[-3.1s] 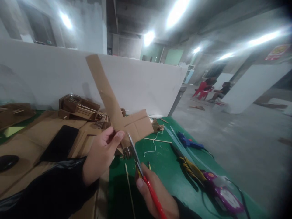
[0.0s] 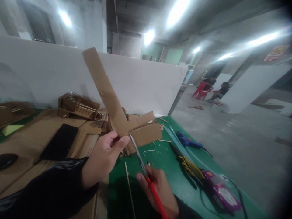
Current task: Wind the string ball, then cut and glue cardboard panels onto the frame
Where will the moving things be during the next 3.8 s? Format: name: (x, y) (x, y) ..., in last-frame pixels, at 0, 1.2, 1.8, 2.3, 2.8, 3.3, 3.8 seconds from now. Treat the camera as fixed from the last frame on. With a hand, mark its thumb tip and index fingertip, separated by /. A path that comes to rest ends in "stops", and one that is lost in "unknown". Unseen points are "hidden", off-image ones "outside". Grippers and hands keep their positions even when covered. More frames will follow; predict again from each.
red and yellow scissors: (144, 170) (143, 170) (140, 170) (138, 170) (157, 159) (156, 154) (156, 154)
long L-shaped cardboard strip: (109, 97) (109, 95) (97, 90) (103, 93) (89, 123) (89, 128) (88, 128)
small cardboard rectangle: (146, 134) (145, 132) (161, 197) hidden hidden hidden (144, 153)
left hand: (129, 137)/(128, 143) (129, 135)/(131, 132) (121, 129)/(124, 127) (109, 119)/(110, 120) (85, 146)/(79, 154) (88, 149)/(87, 154) (91, 151)/(89, 146)

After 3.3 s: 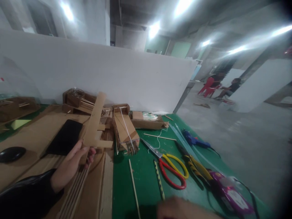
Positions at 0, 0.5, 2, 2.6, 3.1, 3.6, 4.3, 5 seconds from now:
long L-shaped cardboard strip: (94, 125) (92, 124) (87, 127) (88, 127) (88, 128) (88, 128) (88, 133) (90, 134)
left hand: (92, 146)/(92, 150) (95, 148)/(94, 142) (97, 153)/(91, 139) (97, 154)/(91, 139) (98, 154)/(92, 140) (98, 154)/(92, 140) (94, 149)/(90, 140) (92, 156)/(90, 143)
right hand: (158, 218)/outside (153, 153)/(153, 150) (151, 158)/(145, 167) (150, 159)/(144, 167) (150, 159)/(144, 168) (150, 160)/(145, 168) (151, 160)/(145, 165) (154, 165)/(147, 162)

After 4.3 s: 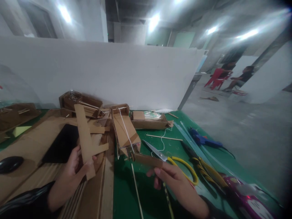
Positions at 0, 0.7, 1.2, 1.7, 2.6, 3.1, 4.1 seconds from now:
small cardboard rectangle: (148, 161) (147, 168) (113, 199) (113, 198) (124, 154) (123, 182) (149, 192)
cardboard box frame with pulley and string: (149, 121) (149, 121) (149, 121) (154, 118) (180, 137) (164, 149) (168, 157)
left hand: (91, 157)/(88, 145) (90, 164)/(87, 150) (105, 196)/(108, 190) (110, 206)/(106, 205) (125, 153)/(120, 154) (124, 178)/(131, 170) (142, 186)/(138, 173)
right hand: (154, 167)/(147, 172) (157, 173)/(150, 170) (142, 155)/(136, 145) (159, 118)/(158, 115) (164, 159)/(161, 158) (134, 175)/(131, 166) (158, 207)/(161, 194)

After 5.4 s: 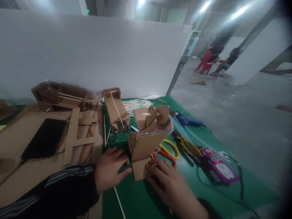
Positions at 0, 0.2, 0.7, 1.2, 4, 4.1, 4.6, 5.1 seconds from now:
red and yellow scissors: (163, 150) (163, 150) (163, 150) (162, 149) (169, 132) (162, 130) (154, 124) (161, 124)
small cardboard rectangle: (142, 168) (142, 169) (141, 169) (143, 168) (139, 174) (139, 173) (137, 170) (129, 164)
cardboard box frame with pulley and string: (150, 138) (150, 138) (150, 138) (150, 138) (148, 136) (144, 136) (137, 134) (139, 134)
left hand: (129, 168)/(127, 166) (129, 167)/(127, 165) (130, 167)/(129, 163) (134, 172)/(126, 136) (133, 173)/(136, 165) (132, 173)/(136, 163) (130, 170)/(131, 161) (125, 161)/(125, 153)
right hand: (152, 176)/(145, 168) (151, 176)/(145, 167) (150, 177)/(144, 167) (167, 154)/(165, 144) (155, 144)/(156, 133) (153, 146)/(155, 131) (149, 136)/(148, 135) (152, 137)/(156, 125)

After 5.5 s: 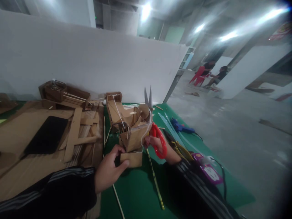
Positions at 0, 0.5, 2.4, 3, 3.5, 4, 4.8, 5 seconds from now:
red and yellow scissors: (152, 123) (151, 125) hidden (151, 147) stops
small cardboard rectangle: (131, 160) (129, 156) (113, 133) (117, 139) (121, 151) stops
cardboard box frame with pulley and string: (136, 134) (133, 136) (109, 120) (113, 125) (120, 136) stops
yellow patterned pencil: (156, 181) (156, 181) (156, 181) (156, 181) (155, 173) (153, 152) (139, 180) (140, 180)
left hand: (127, 159)/(125, 155) (124, 153)/(124, 142) (107, 128)/(106, 122) (110, 134)/(108, 123) (116, 146)/(114, 133) stops
right hand: (145, 137)/(146, 128) (138, 142)/(144, 133) unknown

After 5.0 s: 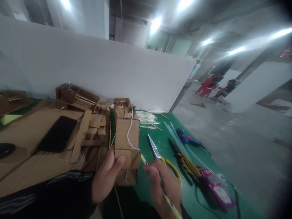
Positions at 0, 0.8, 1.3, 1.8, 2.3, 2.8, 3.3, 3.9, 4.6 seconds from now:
right hand: (151, 168)/(145, 175) (152, 168)/(147, 176) (158, 170)/(149, 182) (159, 172)/(147, 183) (158, 172)/(147, 183) (156, 171)/(145, 183) (157, 169)/(146, 180) (156, 167)/(147, 176) (158, 167)/(148, 177)

